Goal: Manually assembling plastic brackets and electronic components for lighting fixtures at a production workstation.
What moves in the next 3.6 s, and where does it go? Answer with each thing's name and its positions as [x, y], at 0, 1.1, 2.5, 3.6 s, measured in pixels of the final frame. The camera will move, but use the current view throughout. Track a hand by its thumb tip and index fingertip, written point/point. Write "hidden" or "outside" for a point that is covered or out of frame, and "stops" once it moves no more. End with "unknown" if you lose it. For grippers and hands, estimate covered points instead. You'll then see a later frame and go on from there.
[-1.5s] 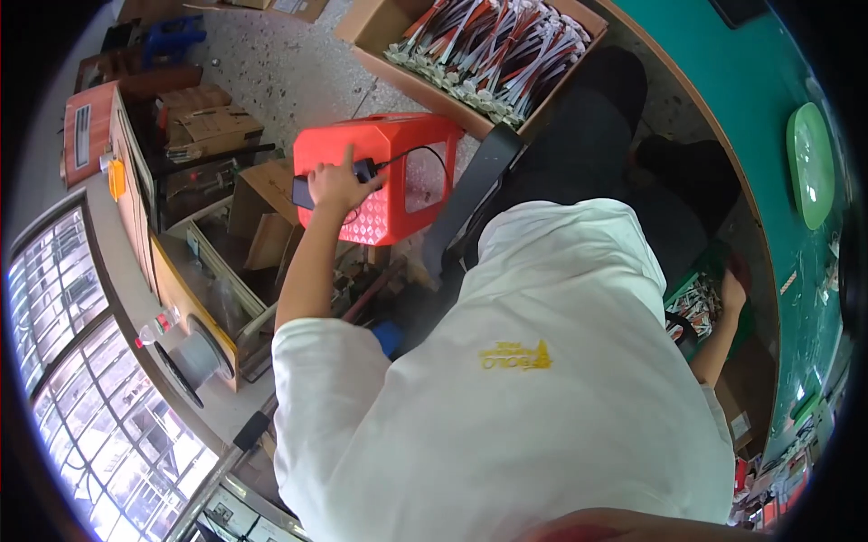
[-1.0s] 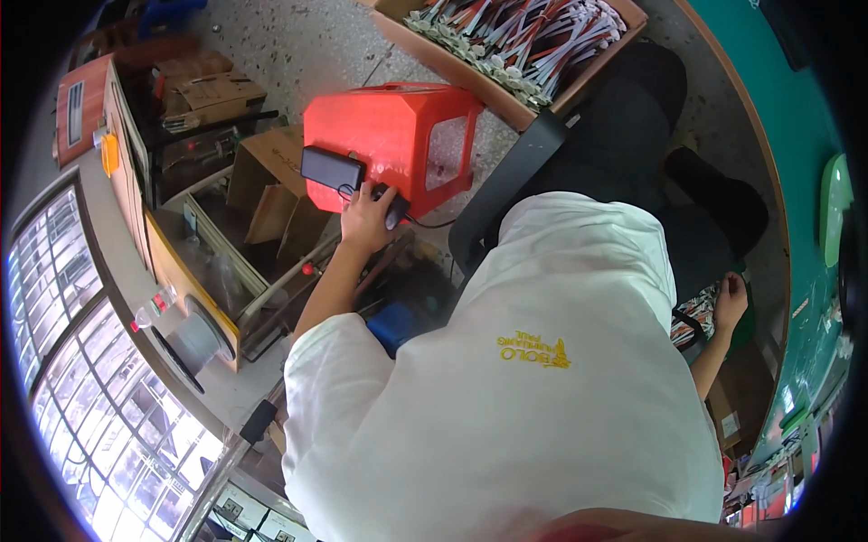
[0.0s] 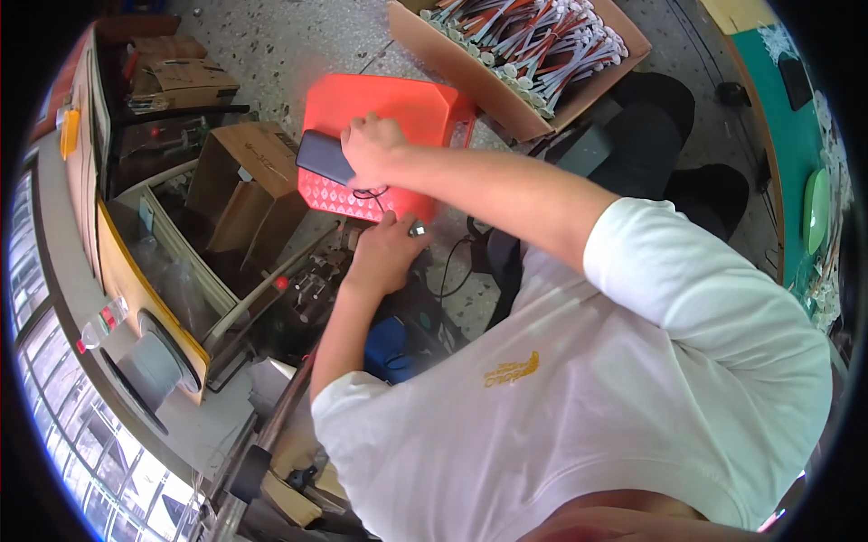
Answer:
small black recorder box: [411, 230] [341, 247] [481, 179] hidden
black power bank: [327, 157] [354, 120] stops
left hand: [398, 269]/[425, 238] [411, 216]/[400, 180] [581, 145]/[583, 114] [661, 188]/[649, 175]
right hand: [356, 167]/[363, 140] [331, 235]/[300, 236] [679, 317]/[689, 315] [688, 253]/[692, 262]

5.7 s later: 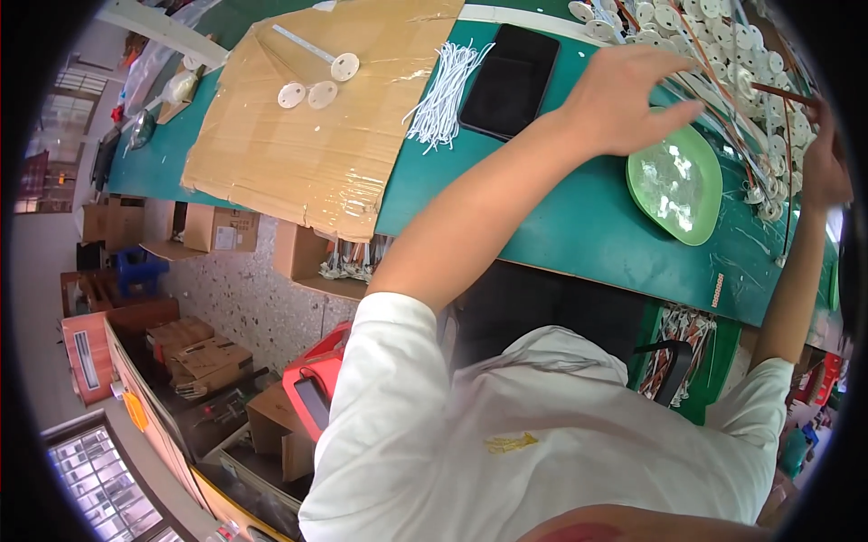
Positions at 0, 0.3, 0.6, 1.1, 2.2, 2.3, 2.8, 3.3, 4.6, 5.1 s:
orange-backed LED strip with round base: hidden [787, 112] [715, 45] [701, 73] [686, 36] [687, 36] [700, 53] [743, 80] [746, 96] [743, 97]
white LED strip with round base: hidden hidden hidden [654, 15] [654, 15] [654, 15] [654, 15] [604, 18] [293, 15] [335, 21]
white LED strip with round base: hidden hidden hidden hidden hidden hidden hidden hidden [574, 49] [597, 55]
left hand: [696, 118]/[681, 77] [749, 158]/[752, 102] [708, 63]/[719, 75] [700, 123]/[709, 114] [697, 140]/[708, 126] unknown

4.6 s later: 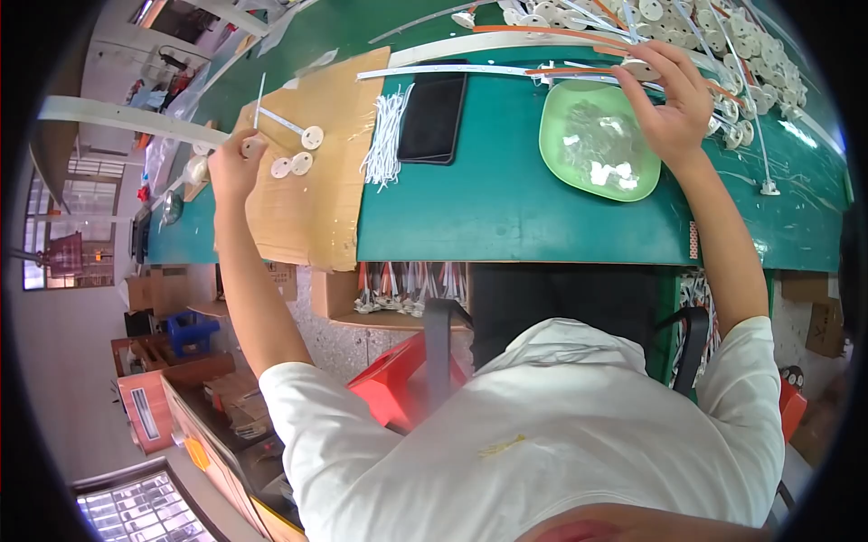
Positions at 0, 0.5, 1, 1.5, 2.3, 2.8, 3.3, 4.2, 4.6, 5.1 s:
orange-backed LED strip with round base: [631, 23] [629, 26] [641, 17] [631, 2] outside [561, 15] [557, 26] outside [482, 5] [491, 12]
white LED strip with round base: [258, 108] [282, 111] stops
white LED strip with round base: [450, 69] [476, 63] [443, 76] outside stops
left hand: [259, 146]/[250, 131] [490, 75]/[481, 56] [530, 81]/[522, 68] [466, 24]/[464, 23] [565, 75]/[594, 90] [565, 82]/[588, 94] [549, 68]/[583, 80] [549, 23]/[559, 17] [551, 37]/[558, 24] [540, 51]/[552, 30]
right hand: [621, 71]/[634, 46] [618, 67]/[630, 42] [623, 65]/[639, 41] [615, 67]/[629, 42] [594, 98]/[593, 75] [599, 101]/[598, 85] [596, 87]/[591, 73] [602, 150]/[600, 144] [602, 108]/[594, 111] [574, 103]/[574, 110]

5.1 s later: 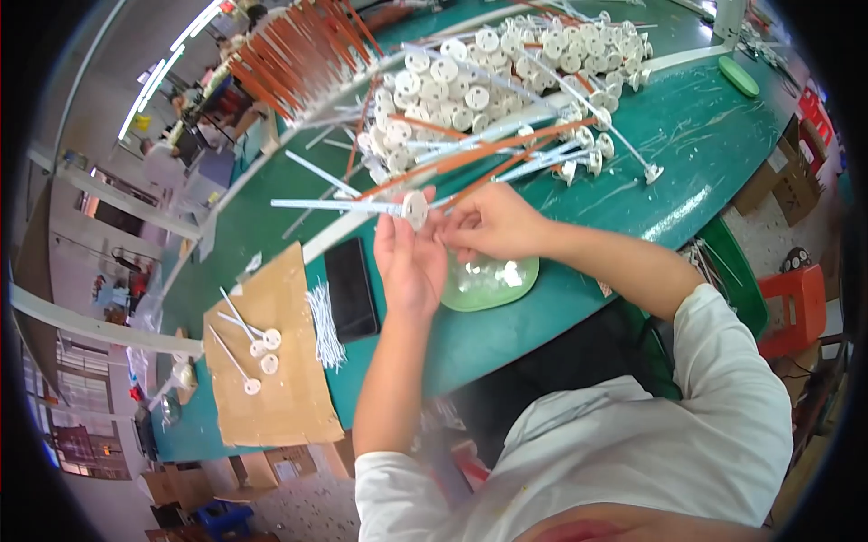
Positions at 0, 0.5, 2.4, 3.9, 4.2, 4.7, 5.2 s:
orange-backed LED strip with round base: [346, 206] [321, 220] [268, 219] [319, 215] [322, 240] [354, 263] [353, 256]
left hand: [393, 221]/[398, 192] [354, 233]/[365, 200] [336, 230]/[341, 193] [329, 255]/[348, 213] [354, 253]/[350, 208] [413, 244]/[393, 197] [417, 231]/[398, 199]
right hand: [444, 239]/[449, 242] [446, 235]/[441, 219] [637, 187]/[625, 144] [417, 247]/[415, 243] [431, 236]/[433, 226] [444, 222]/[441, 214] [449, 240]/[435, 229]

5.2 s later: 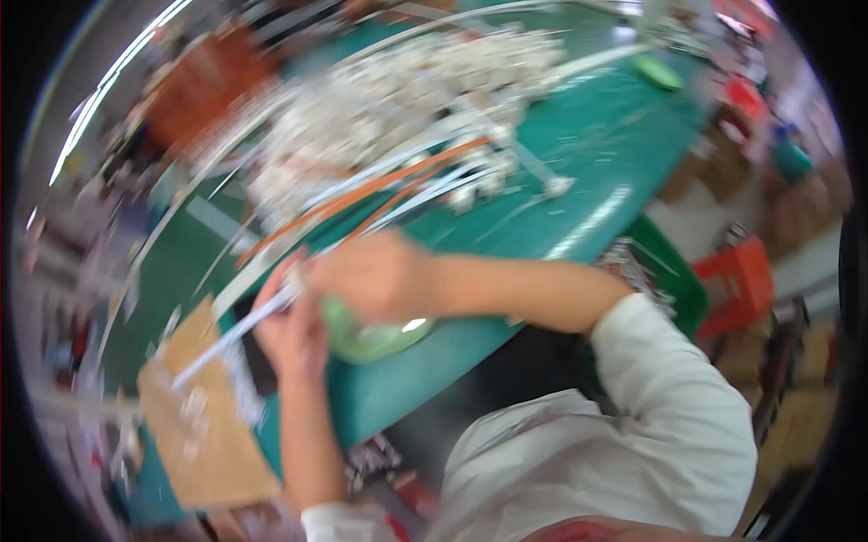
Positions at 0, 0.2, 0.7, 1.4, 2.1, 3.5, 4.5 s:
orange-backed LED strip with round base: [236, 333] [215, 340] [248, 338] [240, 342] [102, 394] [168, 430] [168, 430]
white LED strip with round base: hidden hidden hidden hidden hidden [479, 62] [264, 215]
left hand: [304, 292]/[286, 257] [279, 301]/[265, 274] [278, 305]/[270, 266] [279, 307]/[269, 268] [156, 376]/[165, 377] [268, 283]/[280, 297] [298, 300]/[325, 266]
right hand: [333, 300]/[314, 293] [311, 318]/[297, 301] [316, 308]/[322, 297] [314, 306]/[315, 296] [337, 236]/[334, 231] [480, 37]/[484, 29] [337, 290]/[324, 283]

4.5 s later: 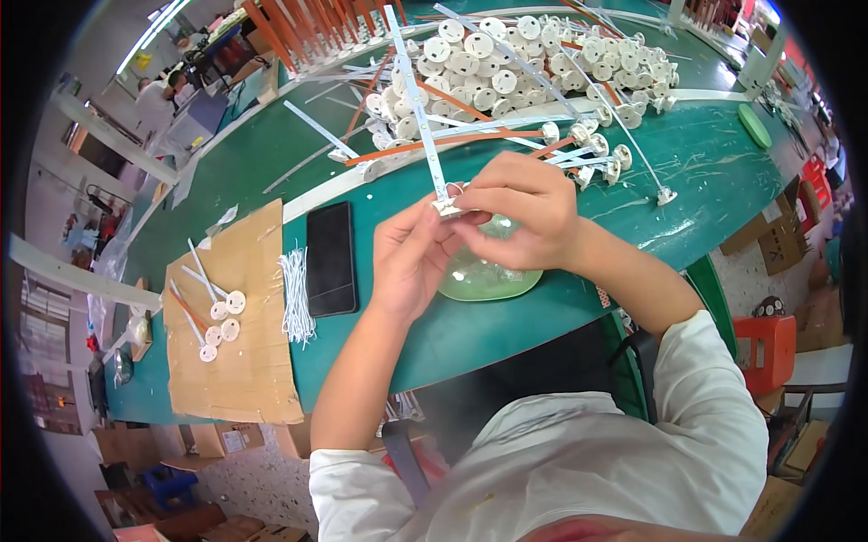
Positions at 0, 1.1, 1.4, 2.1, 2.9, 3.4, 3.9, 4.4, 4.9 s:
white LED strip with round base: [419, 111] [400, 116] [405, 119] [142, 460] outside outside hidden hidden hidden
white LED strip with round base: [625, 126] [625, 126] [625, 126] [625, 126] [625, 126] [625, 126] [625, 126] [605, 114] [601, 72]
left hand: [427, 207]/[460, 184] [415, 206]/[457, 186] [424, 205]/[463, 185] [162, 473]/[156, 457] outside outside [171, 523]/[163, 518] [384, 181]/[385, 200] [485, 201]/[489, 181]
right hand: [470, 211]/[468, 198] [462, 207]/[455, 191] [466, 205]/[463, 191] [497, 152]/[488, 143] [271, 240]/[259, 220] [439, 130]/[419, 109] [577, 190]/[576, 178] [623, 130]/[634, 125] [604, 119]/[610, 130]

